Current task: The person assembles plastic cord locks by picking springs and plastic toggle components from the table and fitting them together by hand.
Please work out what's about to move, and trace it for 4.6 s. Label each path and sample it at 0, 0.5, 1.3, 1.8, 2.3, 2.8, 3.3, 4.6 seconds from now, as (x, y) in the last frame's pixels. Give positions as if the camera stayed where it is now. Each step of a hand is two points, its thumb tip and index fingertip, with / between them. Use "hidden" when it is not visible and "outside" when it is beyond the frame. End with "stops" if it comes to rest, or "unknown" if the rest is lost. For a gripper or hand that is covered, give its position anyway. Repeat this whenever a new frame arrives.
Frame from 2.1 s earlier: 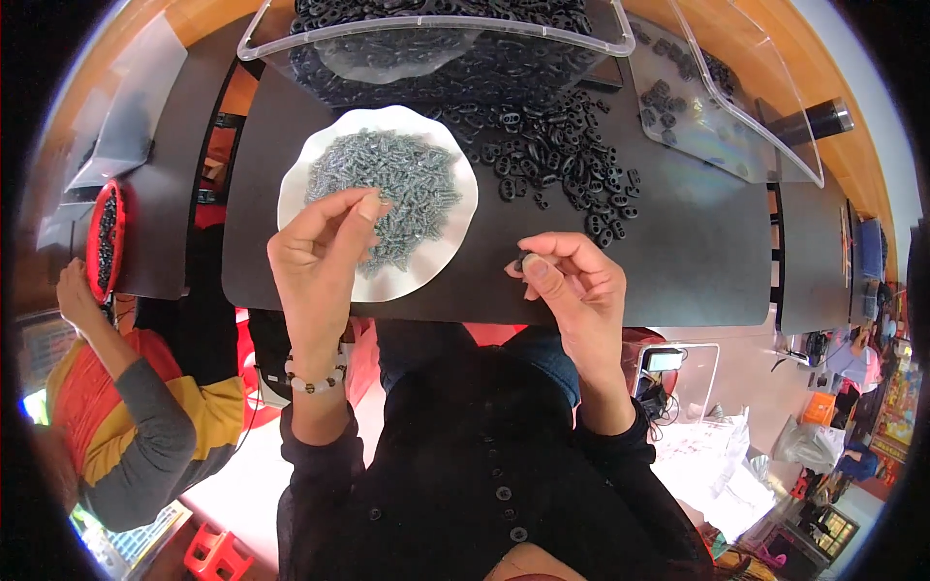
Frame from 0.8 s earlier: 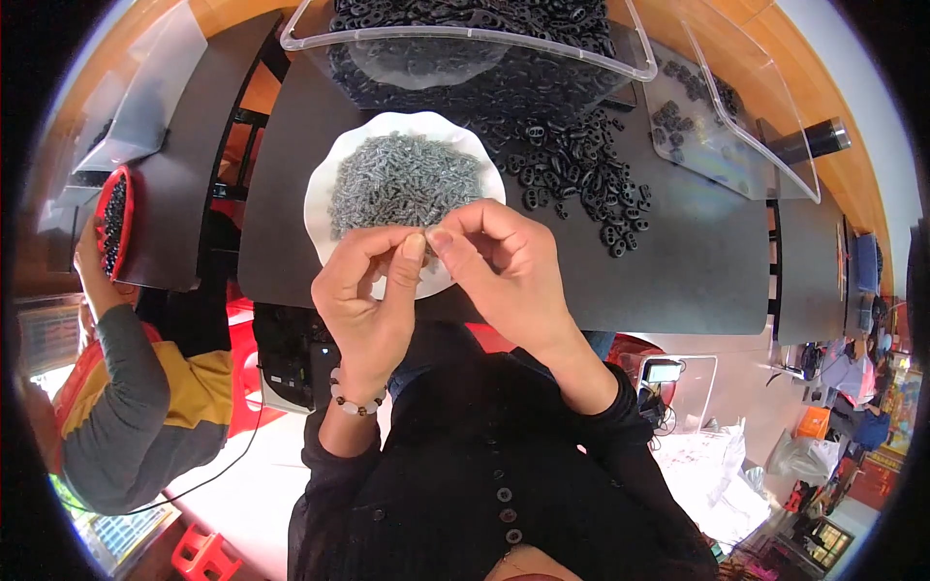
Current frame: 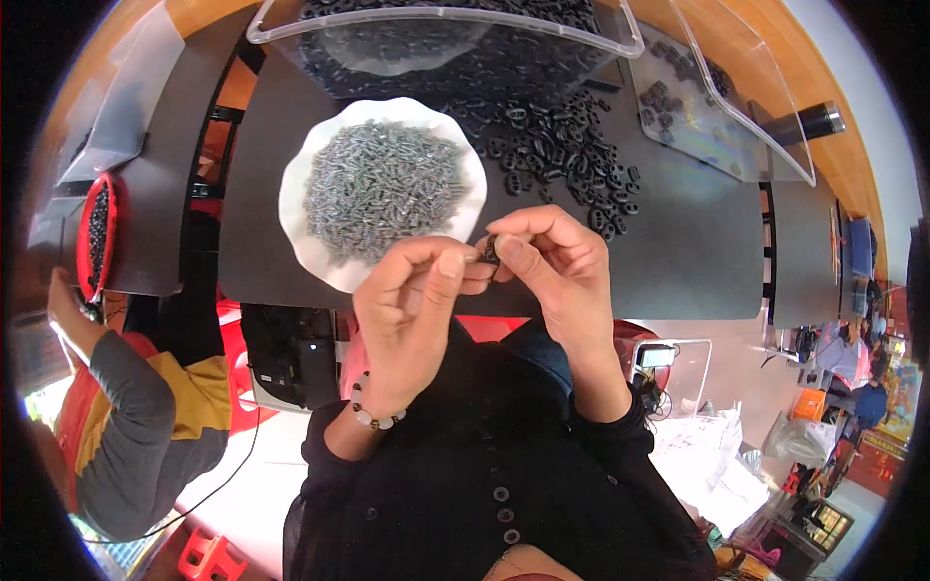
small black cord lock plunger: (491, 250) (547, 292) (556, 307) (554, 311) (547, 311) (546, 309) (543, 310) (597, 297)
small metal spring: (478, 256) (543, 289) (548, 303) (545, 308) (542, 309) (542, 305) (539, 304) (591, 289)
left hand: (453, 259)/(463, 251) (531, 288)/(537, 287) (534, 305)/(532, 298) (531, 304)/(529, 303) (530, 304)/(524, 305) (528, 302)/(524, 303) (526, 305)/(522, 301) (532, 275)/(527, 247)
right hand: (503, 246)/(495, 227) (560, 291)/(551, 276) (568, 305)/(566, 312) (562, 310)/(565, 315) (557, 308)/(562, 316) (558, 306)/(560, 316) (551, 306)/(554, 311) (608, 295)/(602, 300)

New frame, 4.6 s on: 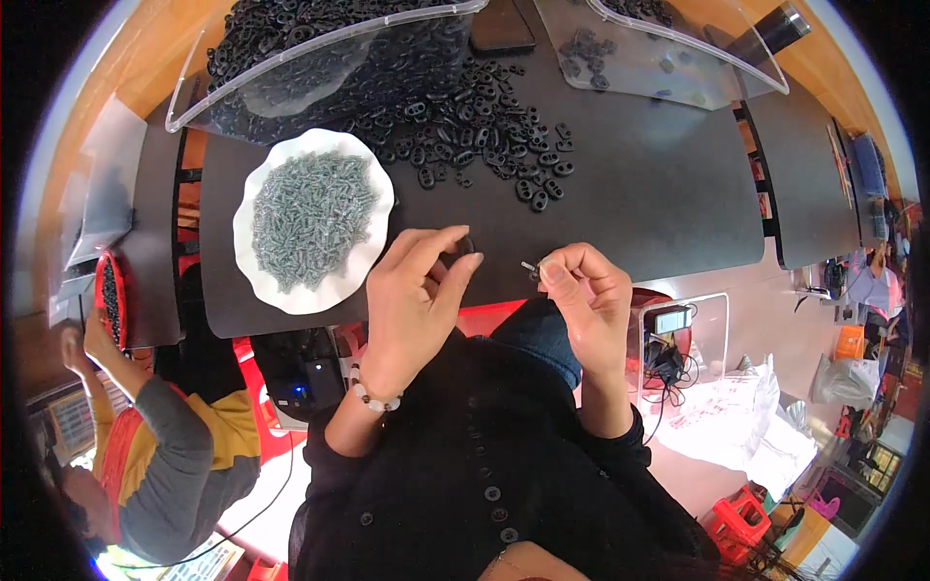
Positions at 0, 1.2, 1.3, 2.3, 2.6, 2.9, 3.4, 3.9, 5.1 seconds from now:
black oval cord lock housing: (465, 247) (484, 279) (484, 277) hidden hidden (460, 288) (464, 274) (468, 260) (474, 293)
small black cord lock plunger: (536, 273) (509, 277) (509, 275) (507, 245) (499, 245) (504, 280) (513, 277) (521, 273) (507, 295)
small metal spring: (527, 266) (500, 272) (500, 270) (497, 237) (491, 236) (494, 272) (484, 298) (510, 265) (494, 295)
left hand: (468, 264)/(459, 237) (474, 267)/(491, 261) (472, 266)/(489, 259) (500, 307)/(499, 270) (492, 312)/(491, 271) (469, 307)/(458, 269) (475, 304)/(473, 267) (439, 262)/(480, 243) (489, 324)/(484, 264)
right hand: (546, 269)/(544, 275) (521, 262)/(506, 280) (521, 262)/(506, 280) (515, 249)/(516, 248) (504, 250)/(508, 250) (523, 266)/(521, 278) (510, 298)/(518, 307) (531, 263)/(529, 275) (509, 290)/(526, 299)

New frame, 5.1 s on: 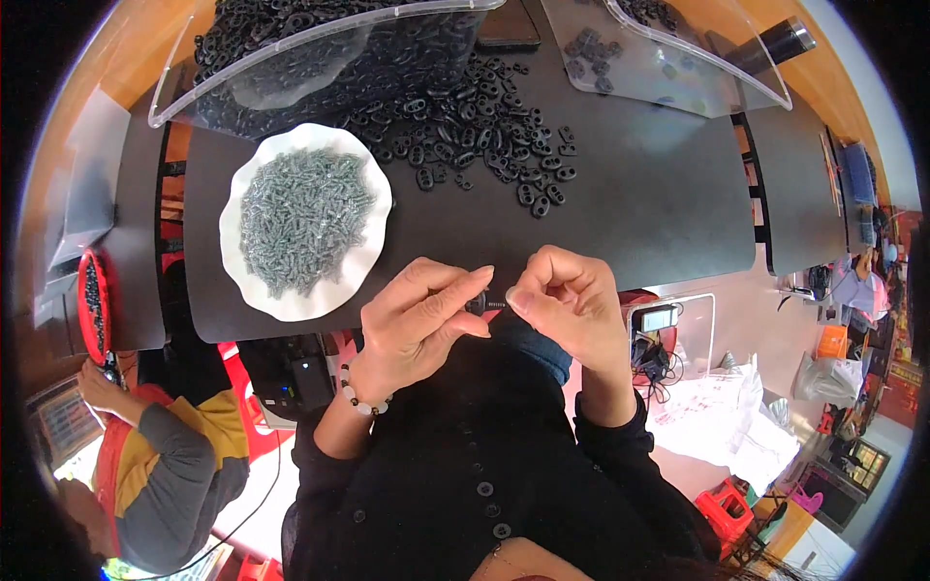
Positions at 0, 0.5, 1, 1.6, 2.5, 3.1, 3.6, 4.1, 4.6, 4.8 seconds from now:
black oval cord lock housing: (477, 302) (477, 309) (474, 311) (469, 312) (468, 316) (471, 316) (468, 317) (481, 336) (490, 354) (491, 364)
small black cord lock plunger: (509, 304) (505, 310) (504, 310) (504, 312) (502, 315) (497, 314) (495, 325) (492, 335) (497, 354) (495, 363)
left hand: (489, 332)/(487, 273) (489, 337)/(486, 279) (489, 338)/(484, 283) (485, 341)/(480, 284) (483, 342)/(478, 289) (486, 343)/(481, 290) (489, 343)/(484, 292) (486, 354)/(490, 311) (490, 367)/(498, 322) (491, 369)/(505, 332)
right hand: (511, 299)/(528, 307) (511, 306)/(526, 315) (508, 312)/(524, 316) (512, 312)/(527, 320) (507, 317)/(523, 322) (503, 315)/(517, 320) (492, 317)/(500, 320) (498, 333)/(466, 328) (503, 356)/(477, 352) (501, 362)/(484, 362)

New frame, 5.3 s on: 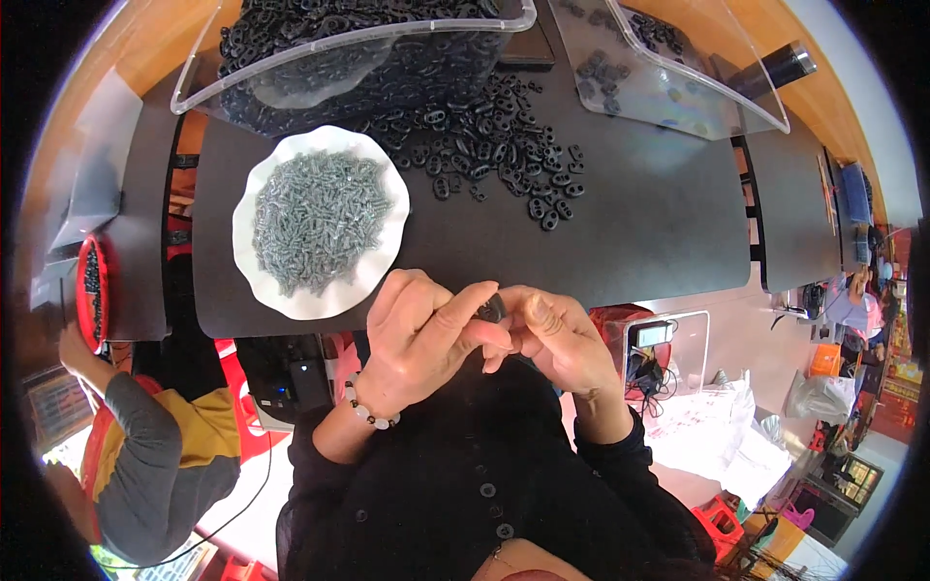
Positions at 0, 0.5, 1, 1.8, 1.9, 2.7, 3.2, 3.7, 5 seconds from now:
black oval cord lock housing: hidden hidden (538, 208) (538, 208) (538, 208) (531, 213) (500, 240) hidden (401, 205)
left hand: (498, 334)/(491, 290) (503, 337)/(491, 290) (503, 342)/(492, 298) (491, 306)/(491, 301) (489, 307)/(488, 305) (490, 290)/(492, 278) (488, 275)/(486, 246) (321, 334)/(330, 329) (249, 256)/(250, 251)
right hand: (540, 292)/(480, 309) (540, 284)/(495, 305) (518, 298)/(511, 325) (690, 52)/(688, 53) (660, 94)/(657, 89) (551, 202)/(555, 187) (521, 243)/(525, 228) (465, 227)/(464, 208) (517, 204)/(520, 196)

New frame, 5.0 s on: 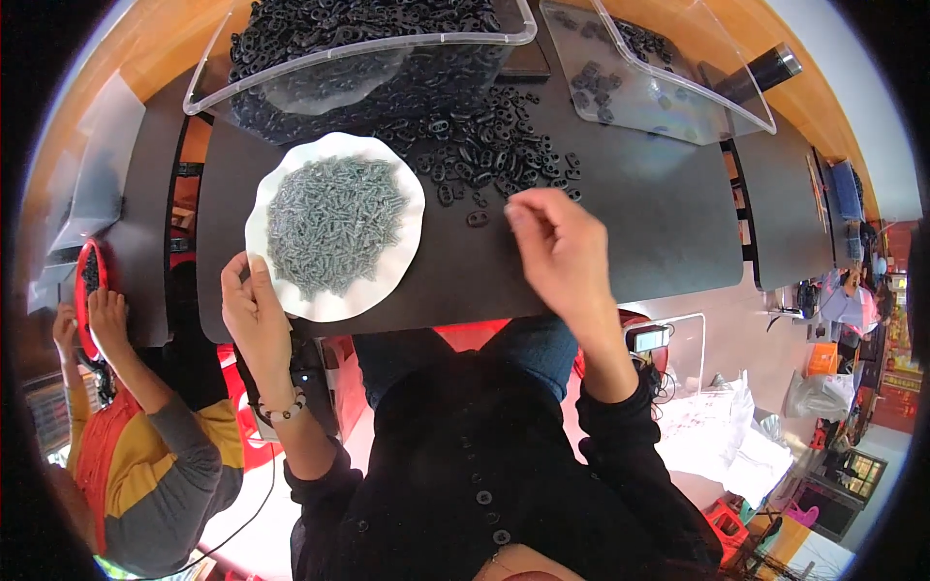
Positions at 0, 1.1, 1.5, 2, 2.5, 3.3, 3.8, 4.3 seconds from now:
white scalloped plate of springs: (334, 227) (468, 248) (635, 238) (629, 208) (629, 207) (637, 204) stops
black plastic cord lock piece: hidden hidden (476, 218) (501, 221) (493, 234) (507, 290) (485, 258) (476, 253)
left hand: (256, 262)/(256, 258) (365, 267)/(365, 239) (538, 251)/(539, 222) (498, 236)/(501, 210) (492, 254)/(492, 218) (492, 293)/(515, 275) (485, 270)/(488, 246) (476, 260)/(482, 236)
right hand: (518, 211)/(520, 203) (565, 255)/(552, 248) (699, 276)/(683, 259) (683, 249)/(688, 241) (678, 250)/(695, 241) (508, 309)/(512, 277) (651, 219)/(663, 199) (657, 204)/(662, 198)

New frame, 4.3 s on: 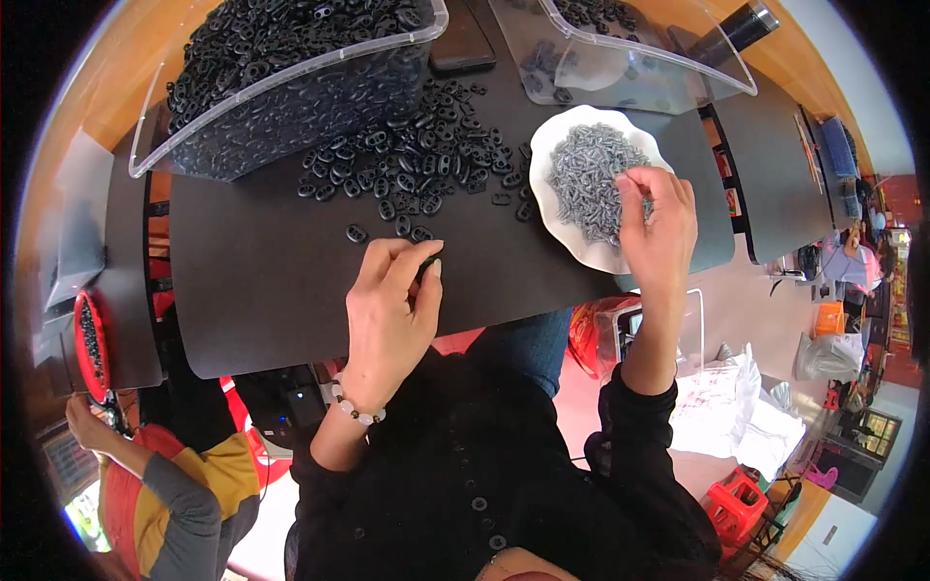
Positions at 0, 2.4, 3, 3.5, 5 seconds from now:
black plastic cord lock piece: (427, 266) (419, 249) stops
small metal spring: (618, 176) (439, 289) (437, 288) (510, 282) (478, 280)
small black cord lock plunger: hidden hidden hidden (534, 265) (503, 276)
left hand: (433, 271)/(435, 246) (429, 295)/(427, 287) (428, 295)/(427, 289) (494, 286)/(494, 278) (466, 283)/(467, 275)
right hand: (627, 185)/(632, 179) (486, 224)/(482, 208) (492, 230)/(479, 209) (548, 278)/(555, 254) (515, 278)/(507, 269)

